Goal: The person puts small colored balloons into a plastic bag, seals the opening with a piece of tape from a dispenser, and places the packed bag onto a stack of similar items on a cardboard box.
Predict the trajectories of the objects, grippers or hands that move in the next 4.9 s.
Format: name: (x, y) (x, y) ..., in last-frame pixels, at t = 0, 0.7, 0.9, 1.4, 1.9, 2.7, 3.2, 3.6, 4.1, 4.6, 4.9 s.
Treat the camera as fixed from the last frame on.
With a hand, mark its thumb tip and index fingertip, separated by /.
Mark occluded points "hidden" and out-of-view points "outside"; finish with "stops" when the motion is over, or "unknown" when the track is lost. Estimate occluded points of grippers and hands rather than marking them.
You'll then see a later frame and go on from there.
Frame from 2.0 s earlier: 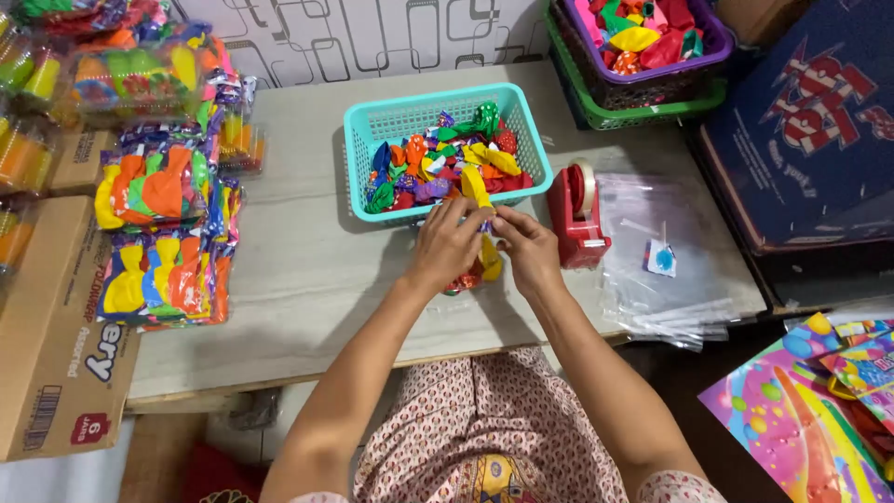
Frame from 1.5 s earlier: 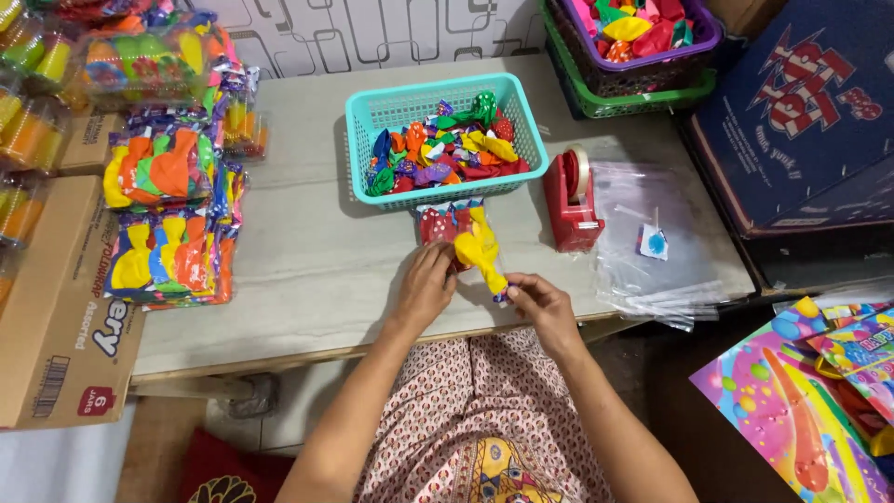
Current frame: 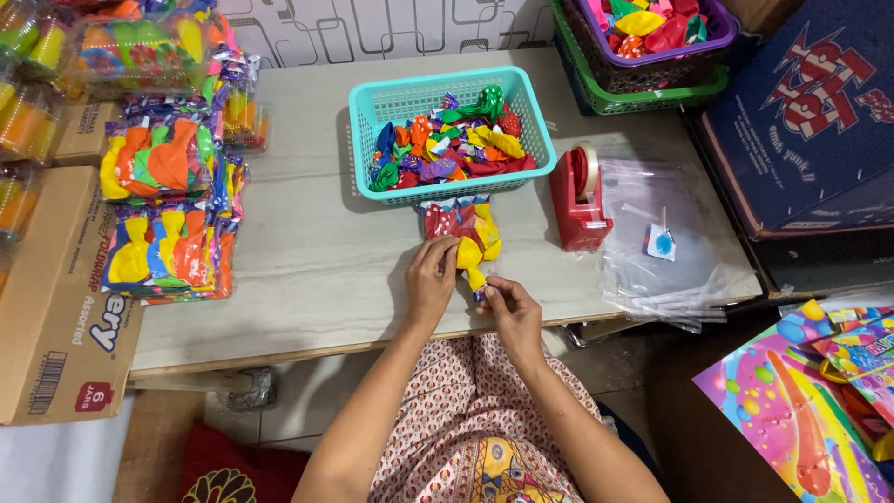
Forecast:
yellow balloon: (471, 260) (456, 226) (458, 222) stops
left hand: (454, 248)/(459, 240) (450, 258)/(453, 239) (437, 263)/(444, 234) (445, 260)/(449, 236) (454, 269)/(454, 231) (466, 271)/(465, 236) (443, 246)/(453, 217) (441, 260)/(445, 243) (437, 250)/(439, 248) (457, 262)/(455, 236) (444, 199)/(451, 181)
right hand: (489, 291)/(488, 279) (474, 253)/(480, 245) (478, 249)/(488, 249) (466, 248)/(475, 247) (485, 266)/(489, 261) (473, 258)/(477, 236) (485, 259)/(484, 231) (452, 256)/(461, 229) (452, 249)/(466, 218) (473, 256)/(476, 215) (498, 162)/(487, 150)

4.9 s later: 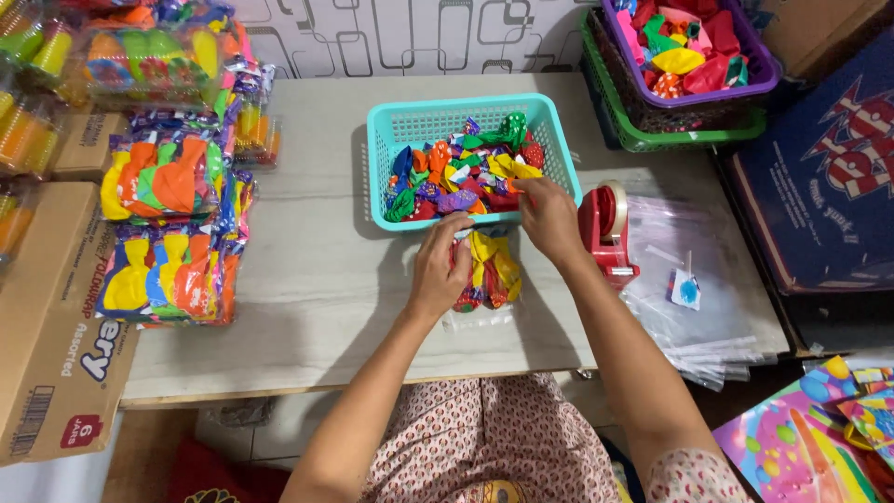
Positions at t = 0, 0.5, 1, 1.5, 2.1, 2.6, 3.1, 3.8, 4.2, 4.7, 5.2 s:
orange polka-dot balloon: hidden hidden (496, 236) (506, 298) (505, 338) (530, 338) (493, 316) (511, 308) stops
left hand: (465, 240)/(473, 222) (471, 251)/(479, 237) (488, 237)/(477, 216) (491, 282)/(497, 271) (500, 328)/(498, 342) (462, 319)/(469, 283) (466, 303)/(469, 308) (469, 320)/(478, 305) (488, 308)/(494, 288) (485, 302)/(487, 286) (498, 311)/(497, 284)
right hand: (520, 197)/(509, 184) (516, 179)/(521, 176) (526, 279)/(519, 267) (524, 331)/(534, 313) (499, 362)/(504, 331) (526, 358)/(524, 352) (496, 334)/(499, 323) (511, 326)/(514, 315) stops

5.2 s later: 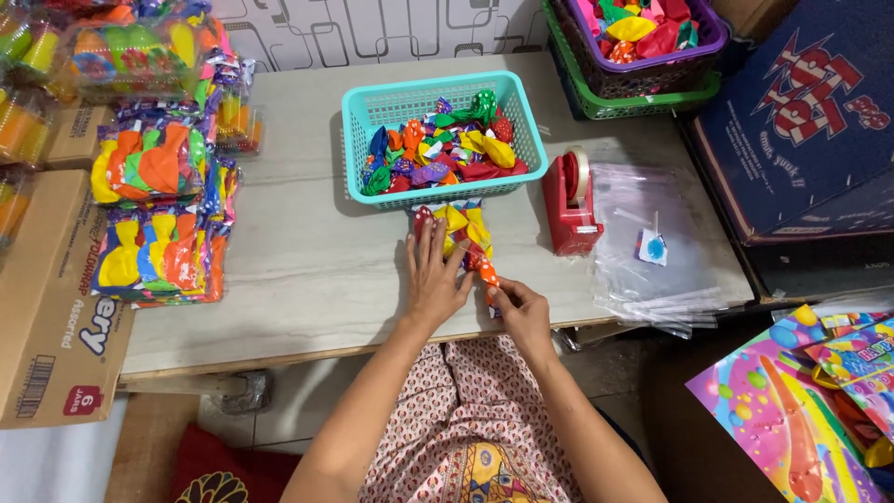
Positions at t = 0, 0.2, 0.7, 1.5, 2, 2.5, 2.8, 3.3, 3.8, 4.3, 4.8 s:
orange polka-dot balloon: (487, 272) (494, 273) (471, 268) (461, 253) (458, 240) (455, 232) (456, 230) (456, 224) stops
left hand: (472, 272)/(469, 246) (475, 260)/(469, 241) (463, 276)/(458, 246) (453, 266)/(448, 243) (454, 265)/(450, 246) (454, 264)/(453, 245) (460, 272)/(467, 254) (458, 232)/(458, 232) (455, 289)/(451, 232) (436, 286)/(431, 238) (422, 274)/(428, 258)
right hand: (491, 287)/(494, 280) (494, 290)/(498, 282) (478, 285)/(480, 276) (471, 272)/(474, 264) (469, 266)/(472, 246) (467, 257)/(472, 243) (474, 257)/(484, 248) (468, 247)/(487, 237) (463, 270)/(488, 247) (470, 272)/(486, 242) (436, 261)/(425, 227)

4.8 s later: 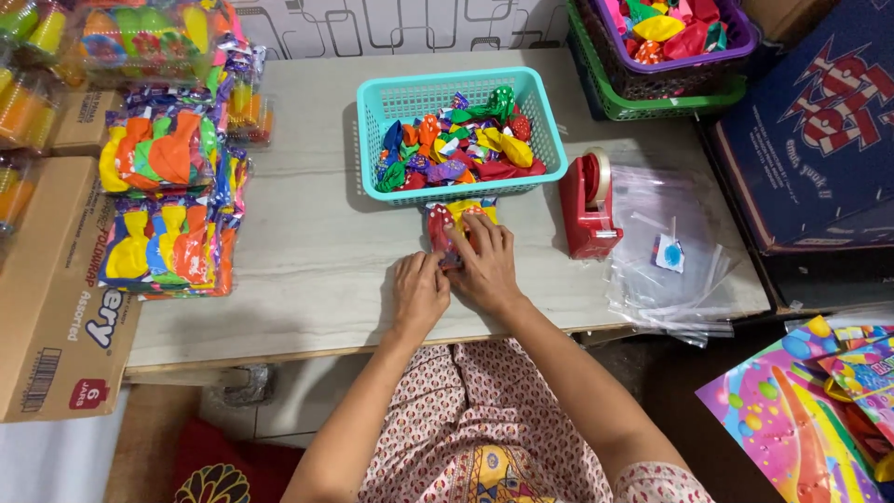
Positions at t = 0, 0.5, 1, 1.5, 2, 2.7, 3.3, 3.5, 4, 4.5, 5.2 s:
left hand: (437, 275)/(444, 259) (445, 276)/(440, 246) (454, 266)/(448, 244) (450, 263)/(456, 239) (453, 262)/(456, 248) (460, 272)/(464, 276) (460, 280)/(457, 256) (457, 277)/(455, 257) (472, 263)/(457, 259) (469, 266)/(457, 265) (468, 270)/(458, 264)
right hand: (452, 262)/(444, 228) (448, 256)/(442, 227) (466, 263)/(460, 228) (488, 263)/(490, 240) (484, 264)/(482, 247) (488, 267)/(494, 269) (476, 276)/(471, 280) (472, 271)/(467, 261) (485, 269)/(481, 252) (487, 269)/(483, 253) (493, 271)/(487, 255)

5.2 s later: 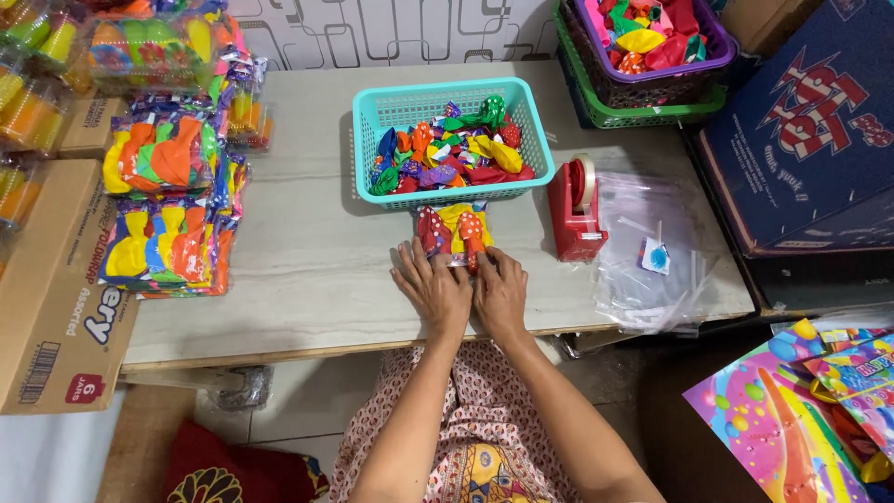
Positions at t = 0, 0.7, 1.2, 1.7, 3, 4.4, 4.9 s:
left hand: (459, 270)/(449, 264) (457, 264)/(431, 251) (466, 286)/(473, 264) (464, 289)/(466, 270) (447, 290)/(457, 270) (445, 291)/(442, 271) (427, 268)/(426, 266)
right hand: (483, 271)/(477, 255) (484, 272)/(480, 256) (484, 269)/(484, 254) (470, 263)/(467, 259) (474, 260)/(469, 254) (467, 270)/(464, 265) (439, 272)/(439, 261)

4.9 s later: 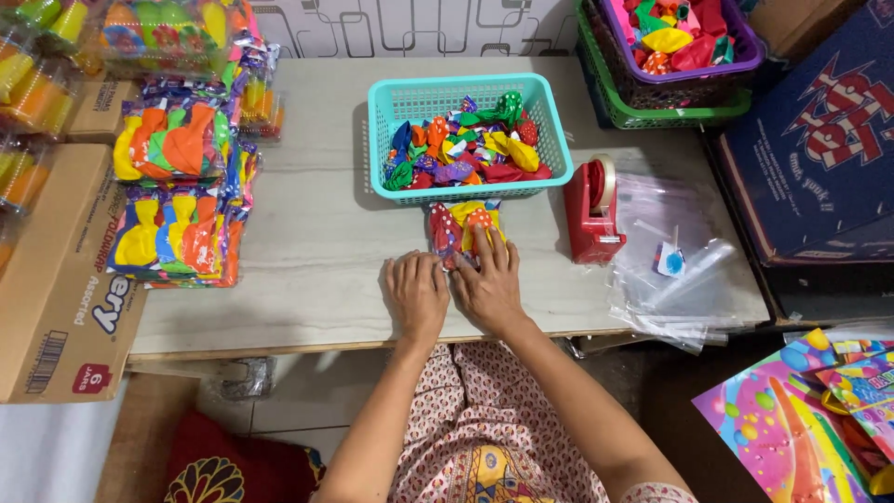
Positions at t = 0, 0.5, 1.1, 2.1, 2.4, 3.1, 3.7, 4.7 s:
yellow balloon: (522, 154) (522, 154) (522, 154) (522, 154) (522, 154) (518, 150) (514, 136) (507, 193)
left hand: (440, 265)/(439, 263) (452, 274)/(442, 244) (454, 262)/(452, 249) (475, 264)/(470, 241) (475, 274)/(470, 246) (457, 178)/(463, 155) (447, 187)/(455, 168) (501, 227)/(494, 205)
right hand: (452, 270)/(452, 258) (461, 274)/(455, 252) (485, 271)/(489, 252) (491, 263)/(488, 245) (494, 271)/(488, 256) (531, 166)/(527, 156) (529, 146)/(528, 135) (510, 192)/(509, 164)

